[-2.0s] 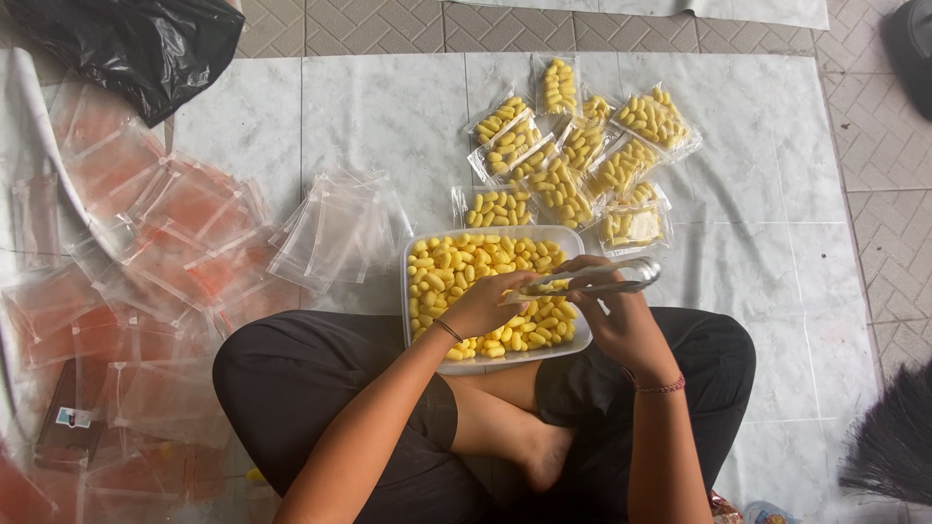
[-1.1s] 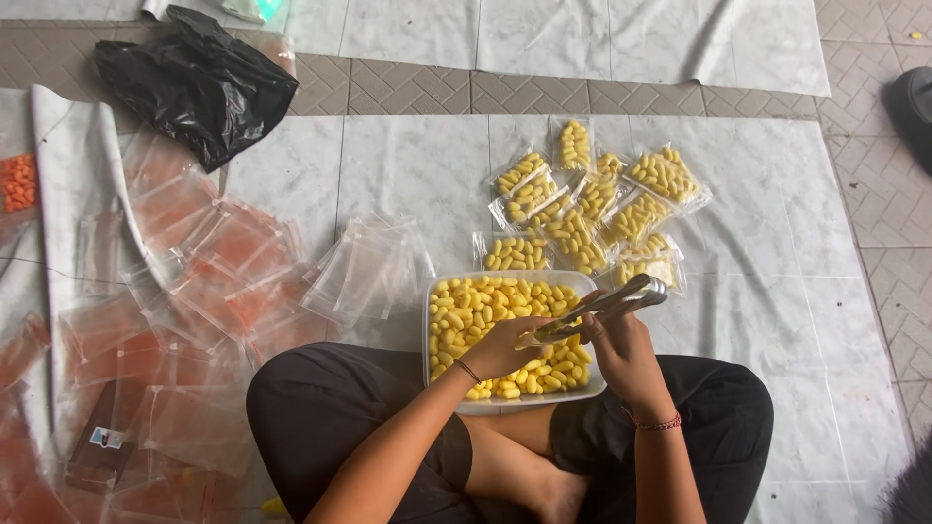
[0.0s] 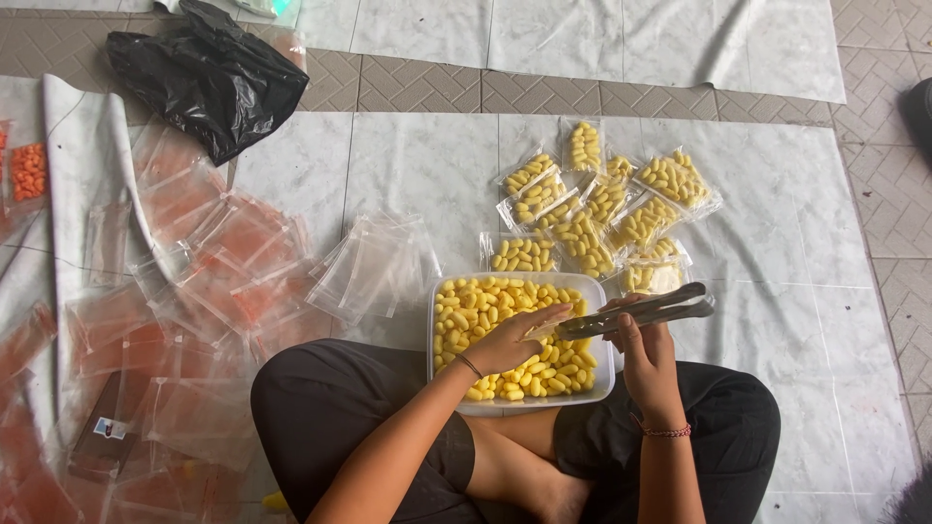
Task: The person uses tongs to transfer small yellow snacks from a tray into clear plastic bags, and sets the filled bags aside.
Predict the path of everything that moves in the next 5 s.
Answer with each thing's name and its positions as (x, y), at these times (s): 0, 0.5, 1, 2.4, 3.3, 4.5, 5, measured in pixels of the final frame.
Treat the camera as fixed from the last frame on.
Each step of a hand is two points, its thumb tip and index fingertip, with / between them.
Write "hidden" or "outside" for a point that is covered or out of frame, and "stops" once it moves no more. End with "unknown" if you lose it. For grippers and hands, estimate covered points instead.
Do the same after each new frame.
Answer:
metal tongs: (635, 313) (640, 310) (615, 312) (580, 375) (555, 359) stops
clear bag of yellow snacks: (545, 330) (542, 343) (541, 343) (523, 311) (548, 345) (550, 320) (534, 297)
left hand: (543, 344)/(572, 307) (561, 371)/(573, 323) (557, 371)/(562, 326) (535, 306)/(542, 293) (566, 349)/(561, 348) (547, 334)/(542, 317) (538, 317)/(527, 297)
right hand: (625, 315)/(615, 299) (626, 316)/(617, 297) (601, 316)/(594, 297) (577, 361)/(573, 352) (565, 353)/(566, 355) (571, 318)/(574, 311) (535, 333)/(540, 341)

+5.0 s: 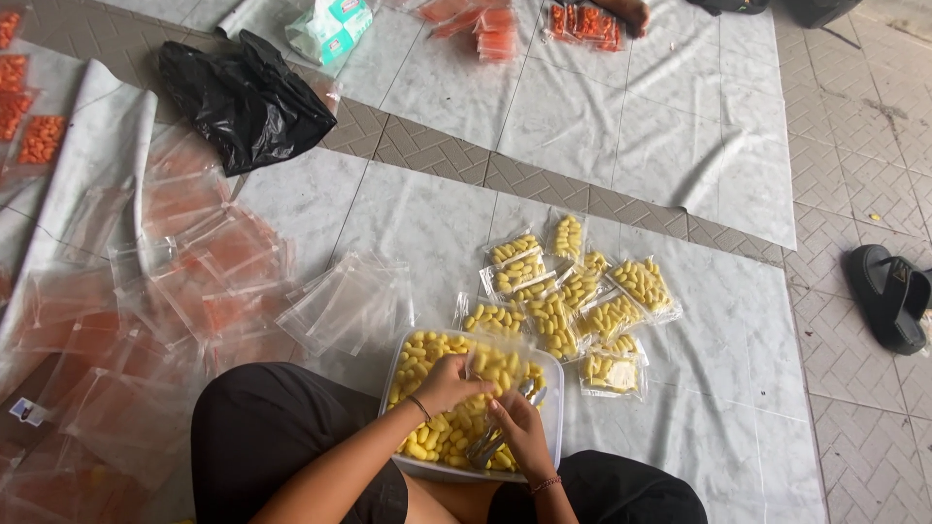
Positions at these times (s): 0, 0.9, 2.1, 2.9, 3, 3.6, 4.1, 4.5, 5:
clear bag of yellow snacks: (497, 367) (509, 369) (502, 375) (593, 358) stops
empty clear plastic bag: hidden hidden hidden (362, 306) (362, 306) (362, 306) (367, 312) (396, 314) (498, 368)
left hand: (497, 387)/(490, 366) (493, 398)/(489, 397) (493, 385)/(488, 373) (451, 334)/(451, 316) (429, 322)/(423, 300) (417, 321)/(387, 317) (419, 319)/(383, 323) (436, 320)/(412, 292) (478, 372)/(486, 373)
right hand: (491, 403)/(494, 411) (503, 394)/(499, 388) (503, 392)/(498, 392) (501, 400)/(501, 382) (497, 403)/(496, 387) (496, 405)/(494, 392) (494, 406)/(492, 394) (499, 401)/(497, 388) (529, 397)/(516, 375)

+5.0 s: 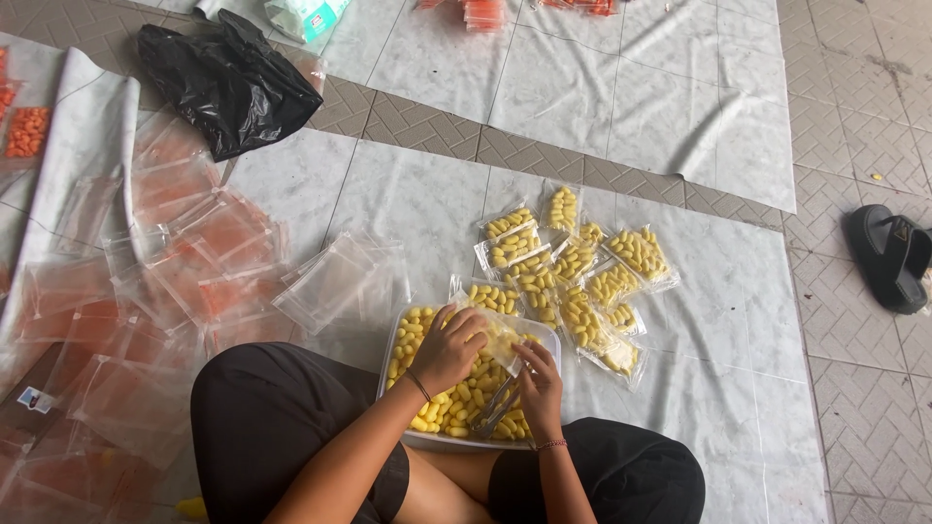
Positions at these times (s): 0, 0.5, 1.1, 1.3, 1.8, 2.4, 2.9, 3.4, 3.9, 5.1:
metal tongs: (504, 399) (504, 399) (507, 392) (509, 393) (538, 380) (510, 384) (518, 391) (520, 387) (529, 380) (526, 391)
empty clear plastic bag: (492, 336) (496, 351) (488, 352) (487, 347) (484, 339) (478, 338) (479, 338) (486, 349) (499, 370) (500, 365)
left hand: (474, 343)/(482, 343) (483, 366)/(511, 335) (506, 395)/(491, 313) (506, 375)/(486, 313) (505, 371)/(486, 307) (504, 386)/(486, 302) (498, 373)/(488, 304) (507, 383)/(497, 310) (515, 414)/(516, 340) (503, 370)/(504, 350)
right hand: (525, 366)/(513, 345) (503, 366)/(494, 378) (499, 389)/(514, 368) (504, 391)/(519, 365) (552, 365)/(532, 352) (513, 392)/(504, 374) (524, 376)/(503, 393) (533, 362)/(505, 381) (503, 374)/(501, 371) (505, 374)/(495, 356)

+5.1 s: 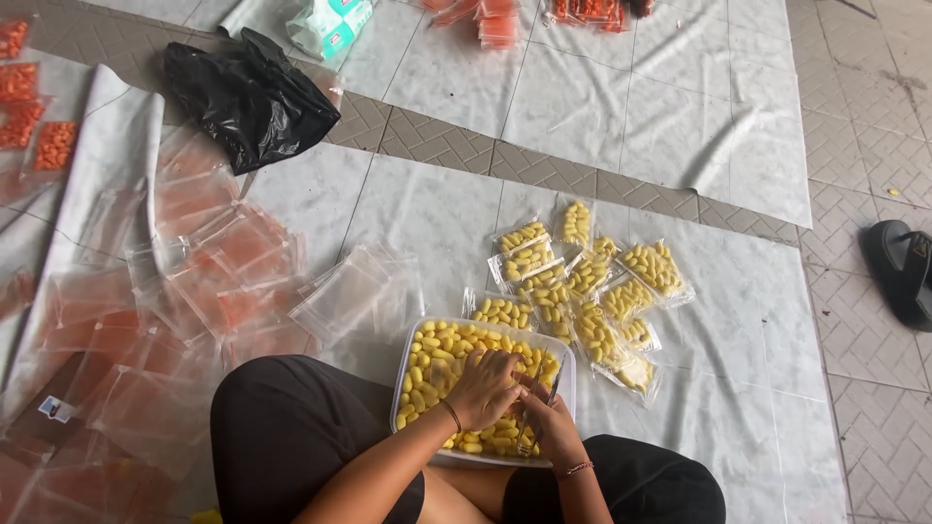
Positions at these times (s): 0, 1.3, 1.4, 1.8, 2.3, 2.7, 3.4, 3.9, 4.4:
metal tongs: (540, 406) (540, 396) (539, 395) (535, 402) (533, 402) (539, 394) (542, 384) (540, 392) (523, 365)
empty clear plastic bag: (517, 381) (513, 384) (513, 383) (513, 389) (509, 386) (492, 369) (506, 383) (517, 383) (501, 361)
left hand: (519, 385)/(519, 364) (520, 406)/(512, 386) (518, 400)/(511, 387) (515, 389)/(515, 380) (524, 390)/(520, 373) (536, 402)/(506, 399) (517, 393)/(509, 401) (519, 436)/(532, 360) (512, 370)/(498, 347)
right hand: (520, 389)/(510, 371) (519, 389)/(510, 378) (519, 388)/(510, 379) (512, 398)/(500, 387) (510, 398)/(501, 404) (519, 393)/(510, 396) (529, 394)/(542, 411) (524, 397)/(520, 405) (509, 392)/(523, 372)

